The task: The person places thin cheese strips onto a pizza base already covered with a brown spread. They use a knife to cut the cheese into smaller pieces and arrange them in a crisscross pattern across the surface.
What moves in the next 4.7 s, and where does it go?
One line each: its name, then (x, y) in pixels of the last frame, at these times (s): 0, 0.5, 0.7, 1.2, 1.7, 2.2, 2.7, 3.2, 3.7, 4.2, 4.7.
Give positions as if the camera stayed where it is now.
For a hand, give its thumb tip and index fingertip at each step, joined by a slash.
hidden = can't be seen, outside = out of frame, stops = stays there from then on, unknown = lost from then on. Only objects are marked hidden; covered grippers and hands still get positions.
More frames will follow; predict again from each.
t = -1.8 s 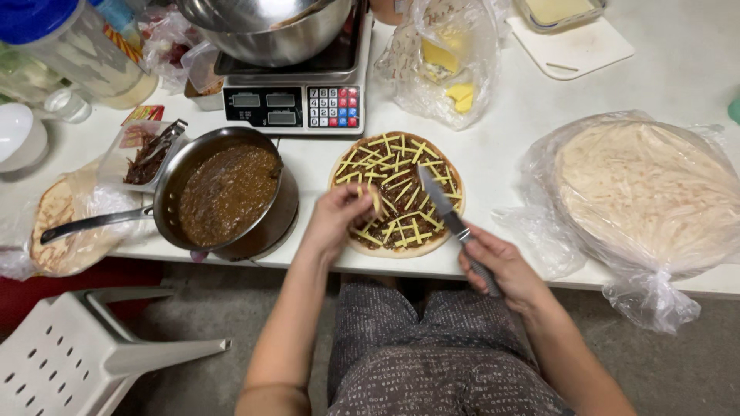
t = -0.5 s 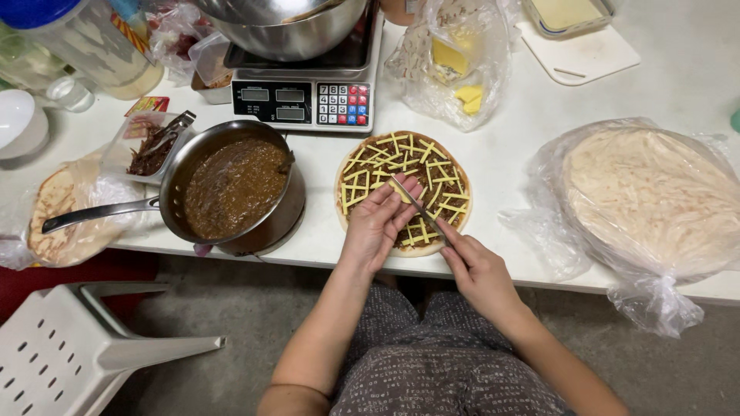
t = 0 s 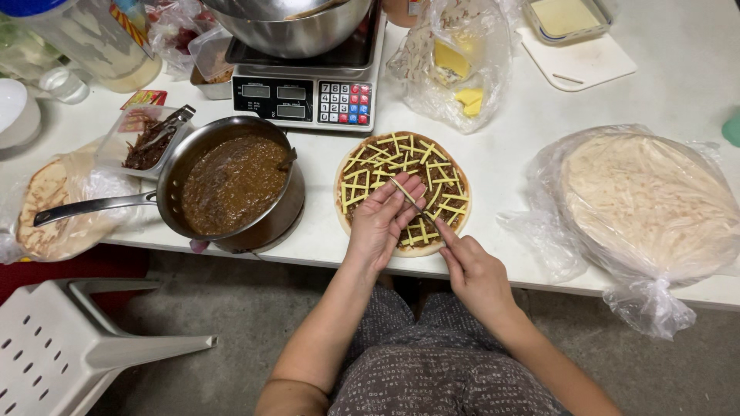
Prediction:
kitchen knife with gray handle: (432, 220) (456, 210) (456, 214) (460, 214) (461, 215) (448, 230) (455, 221) (474, 215) (497, 204) stops
flat yellow cheese slice: (467, 95) (467, 95) (467, 95) (467, 95) (467, 95) (467, 95) (467, 95) (467, 95) (467, 95) (470, 97) (448, 109)
thin yellow cheese strip: (402, 191) (383, 183) (383, 188) hidden hidden hidden hidden hidden hidden hidden hidden
left hand: (400, 192)/(407, 175) (379, 186)/(384, 176) (381, 193)/(383, 187) (383, 194)/(389, 183) (388, 189)/(386, 187) (402, 182)/(413, 165) (399, 195)/(398, 186) (401, 188)/(399, 183) (451, 109)/(459, 103) (461, 102)/(477, 93) (447, 103)/(448, 101)
right hand: (441, 251)/(435, 221) (464, 242)/(462, 211) (463, 244)/(462, 213) (465, 242)/(465, 211) (465, 241)/(468, 210) (460, 249)/(449, 220) (467, 242)/(455, 218) (481, 235)/(472, 211) (498, 225)/(494, 198) stops

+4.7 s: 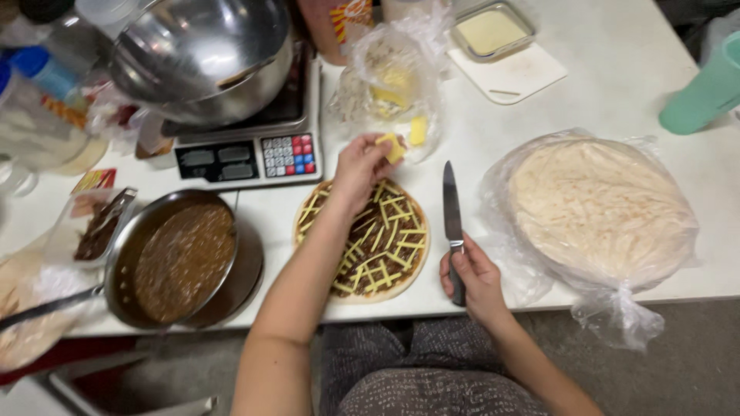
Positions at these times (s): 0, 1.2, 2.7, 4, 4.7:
kitchen knife with gray handle: (454, 235) (409, 244) (378, 308) (385, 275) (436, 249)
flat yellow cheese slice: (391, 147) (371, 218) (397, 124) stops
thin yellow cheese strip: hidden hidden hidden (355, 248) (361, 214)
left hand: (388, 142)/(391, 137) (375, 216)/(375, 200) (321, 276)/(330, 264) (352, 252)/(355, 238) (362, 220)/(358, 213)
right hand: (457, 256)/(453, 228) (422, 272)/(414, 244) (396, 320)/(376, 302) (403, 304)/(390, 274) (442, 277)/(440, 244)

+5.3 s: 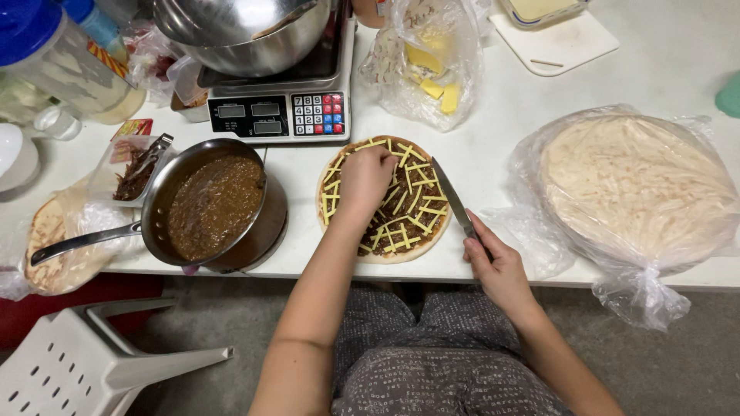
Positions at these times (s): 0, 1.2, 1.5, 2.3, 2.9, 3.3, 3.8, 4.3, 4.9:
kitchen knife with gray handle: (461, 215) (486, 210) (486, 211) (499, 210) (468, 216) (437, 211) (444, 205) (488, 204) (445, 233)
flat yellow cheese slice: (431, 88) (431, 88) (431, 88) (431, 91) (412, 147) (400, 171) (405, 167) (426, 111) (443, 90)
thin yellow cheese strip: hidden hidden hidden hidden hidden hidden (420, 172) (467, 154) (423, 182)
left hand: (395, 158)/(390, 156) (406, 177)/(418, 174) (409, 140)/(419, 137) (429, 89)/(437, 83) (411, 149)/(414, 136) (404, 172)/(403, 159) (413, 170)/(414, 159) (436, 113)/(431, 104) (401, 176)/(416, 159)
right hand: (465, 245)/(466, 213) (495, 231)/(485, 207) (492, 233)/(486, 209) (502, 233)/(498, 205) (469, 238)/(469, 209) (445, 240)/(444, 209) (453, 236)/(450, 207) (487, 231)/(494, 199) (458, 258)/(448, 227)

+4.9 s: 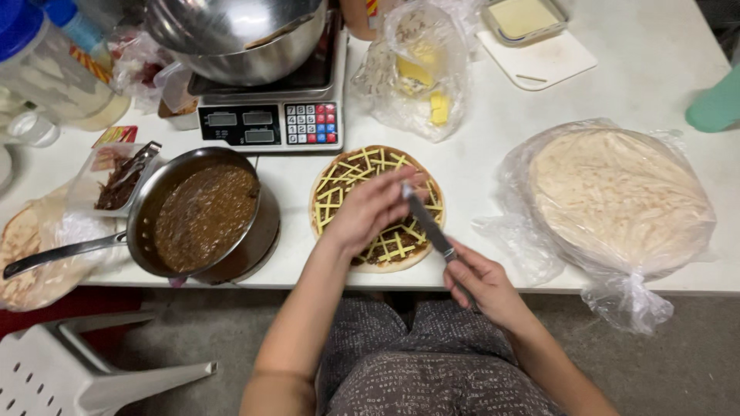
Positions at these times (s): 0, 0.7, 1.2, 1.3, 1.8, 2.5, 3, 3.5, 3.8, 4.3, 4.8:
kitchen knife with gray handle: (439, 242) (406, 244) (399, 243) (400, 243) (401, 239) (455, 242) (469, 238) (425, 236) (419, 236) (419, 238) (422, 229)
thin yellow cheese strip: (417, 191) (370, 220) (374, 219) (375, 219) (376, 217) (393, 203) (390, 203) (387, 202) (392, 203) stops
left hand: (397, 185)/(411, 168) (366, 221)/(371, 206) (369, 221)/(372, 205) (370, 221)/(373, 206) (371, 221)/(374, 207) (395, 212)/(397, 202) (399, 198)/(413, 190) (384, 201)/(389, 187) stops
right hand: (452, 267)/(442, 236) (421, 274)/(416, 241) (416, 275)/(408, 243) (415, 275)/(408, 243) (418, 267)/(408, 240) (465, 261)/(453, 239) (478, 257)/(466, 234) (433, 265)/(432, 232) (429, 265)/(427, 232) (428, 265)/(425, 233) (434, 255)/(428, 227)

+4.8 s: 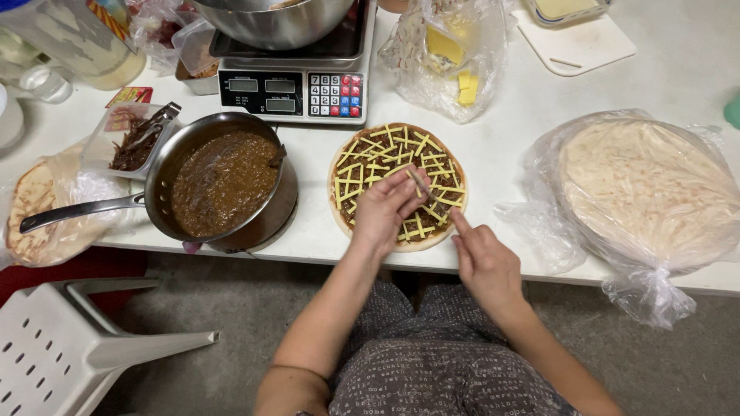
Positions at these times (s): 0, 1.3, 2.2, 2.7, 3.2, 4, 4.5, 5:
kitchen knife with gray handle: (444, 211) (480, 211) (463, 228) (491, 210) (494, 208) (504, 203) (503, 202) (464, 203)
flat yellow cheese slice: (465, 81) (465, 81) (465, 81) (465, 81) (465, 81) (456, 87) (450, 91) (433, 157)
left hand: (410, 180)/(414, 168) (401, 169)/(409, 158) (418, 179)/(426, 173) (411, 170)/(421, 164) (410, 144)/(425, 136) (473, 80)/(474, 77) (448, 101)/(448, 80) (434, 158)/(436, 142)
right hand: (453, 238)/(450, 209) (479, 237)/(481, 207) (479, 248)/(464, 224) (500, 230)/(490, 208) (502, 230)/(492, 207) (505, 226)/(501, 201) (502, 225)/(499, 200) (465, 231)/(471, 201)

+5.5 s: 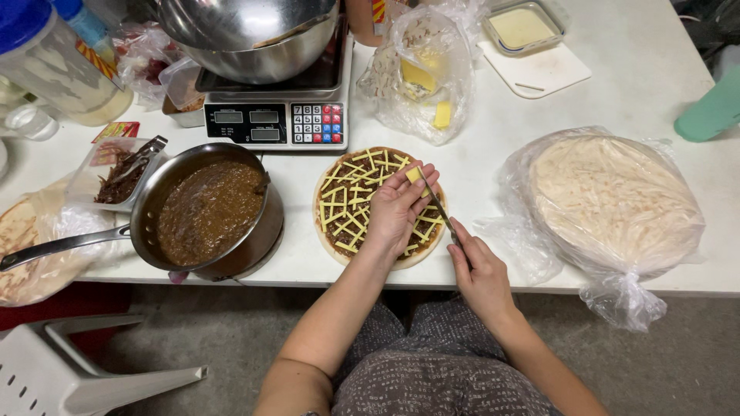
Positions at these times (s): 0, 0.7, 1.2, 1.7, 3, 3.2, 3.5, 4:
kitchen knife with gray handle: (446, 220) (480, 217) (463, 232) (406, 271) (409, 238) (412, 236) (417, 258) (480, 241)
flat yellow cheese slice: (414, 176) (423, 125) (431, 116) stops
thin yellow cheese strip: hidden (462, 170) hidden hidden (383, 216) (385, 214) (371, 222) hidden
left hand: (421, 180)/(422, 163) (428, 124)/(427, 118) (418, 154)/(426, 146) (362, 233)/(368, 218) (381, 218)/(383, 203) (381, 220)/(385, 205) (381, 224)/(384, 213) (403, 214)/(412, 207)
right hand: (449, 248)/(452, 220) (479, 243)/(486, 214) (468, 259)/(466, 231) (422, 287)/(404, 266) (422, 268)/(415, 240) (426, 267)/(420, 238) (429, 280)/(417, 255) (489, 260)/(477, 238)

